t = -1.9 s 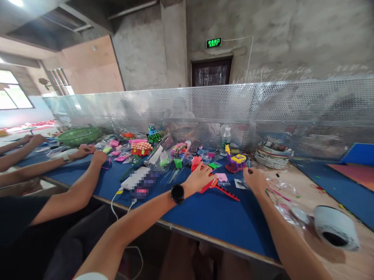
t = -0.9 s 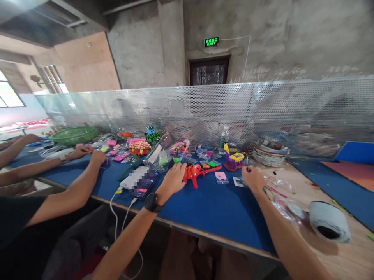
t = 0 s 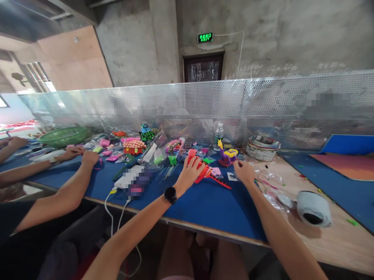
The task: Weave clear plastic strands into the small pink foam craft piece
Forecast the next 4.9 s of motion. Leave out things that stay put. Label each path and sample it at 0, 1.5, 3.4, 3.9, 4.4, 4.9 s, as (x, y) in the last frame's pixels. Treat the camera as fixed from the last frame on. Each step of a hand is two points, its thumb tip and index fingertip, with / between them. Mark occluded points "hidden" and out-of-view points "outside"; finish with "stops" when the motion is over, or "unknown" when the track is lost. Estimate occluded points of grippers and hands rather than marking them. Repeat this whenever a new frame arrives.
red-pink foam dinosaur figure: (202, 170) (202, 169) (202, 172) (188, 159) (200, 150) (215, 164)
left hand: (195, 172)/(204, 165) (190, 161)/(191, 162) (195, 167)/(195, 162) (186, 153)/(182, 151) (209, 149)/(199, 145) (219, 167)/(216, 160)
right hand: (236, 162)/(235, 167) (235, 157)/(231, 165) (236, 161)/(236, 164) (228, 167)/(228, 165) (207, 177)/(211, 156) (216, 172)/(216, 169)

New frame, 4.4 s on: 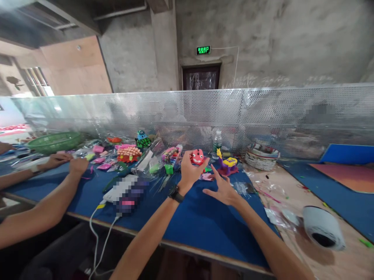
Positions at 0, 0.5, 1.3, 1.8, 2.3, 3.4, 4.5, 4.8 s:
red-pink foam dinosaur figure: (198, 159) (213, 174) (211, 173) (216, 170) (213, 170) (217, 165) (204, 169) (207, 167)
left hand: (208, 159)/(197, 154) (218, 178)/(215, 171) (200, 164)/(208, 164) (200, 166)/(203, 172) (202, 166)/(201, 164) (194, 161)/(199, 162) (202, 169)/(201, 166) (205, 174)/(210, 167)
right hand: (205, 189)/(210, 165) (215, 182)/(214, 179) (213, 179)/(215, 177) (220, 172)/(220, 172) (219, 176)/(218, 166) (221, 168)/(222, 170) (206, 177)/(206, 169) (205, 178)/(207, 164)

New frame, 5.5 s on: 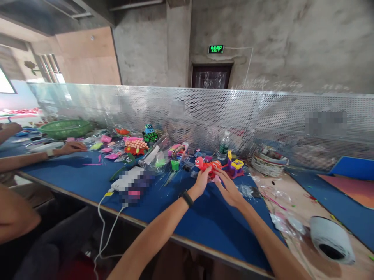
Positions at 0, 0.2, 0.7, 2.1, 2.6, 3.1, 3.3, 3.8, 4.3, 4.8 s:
red-pink foam dinosaur figure: (209, 166) (208, 168) (200, 162) (197, 177) (199, 173) (197, 170) (197, 168) (199, 166) stops
left hand: (212, 166)/(214, 168) (210, 165)/(212, 167) (192, 159)/(195, 162) (185, 169)/(190, 176) (189, 165)/(190, 166) (184, 159)/(187, 165) (183, 160)/(184, 165) (188, 159)/(189, 165) (197, 160)/(199, 161) (187, 158)/(192, 168)
right hand: (215, 180)/(211, 172) (219, 177)/(215, 171) (221, 187)/(220, 183) (226, 185)/(224, 185) (230, 189)/(224, 185) (231, 185)/(225, 184) (232, 182)/(227, 181) (236, 182)/(233, 182) (207, 174)/(211, 168) (208, 167)/(207, 163)

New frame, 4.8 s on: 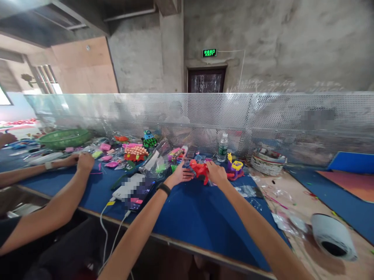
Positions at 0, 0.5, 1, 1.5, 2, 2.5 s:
red-pink foam dinosaur figure: (201, 170) (195, 188) (195, 185) (195, 185) (198, 184) (199, 185)
left hand: (186, 162)/(192, 171) (187, 187)/(185, 190) (217, 215)/(215, 218) (211, 196)/(213, 192) (206, 195)/(201, 175) (205, 198)/(202, 177)
right hand: (208, 170)/(206, 166) (212, 186)/(202, 184) (239, 188)/(237, 189) (241, 190)/(240, 192) (236, 190)/(234, 190) (236, 192)/(234, 194)

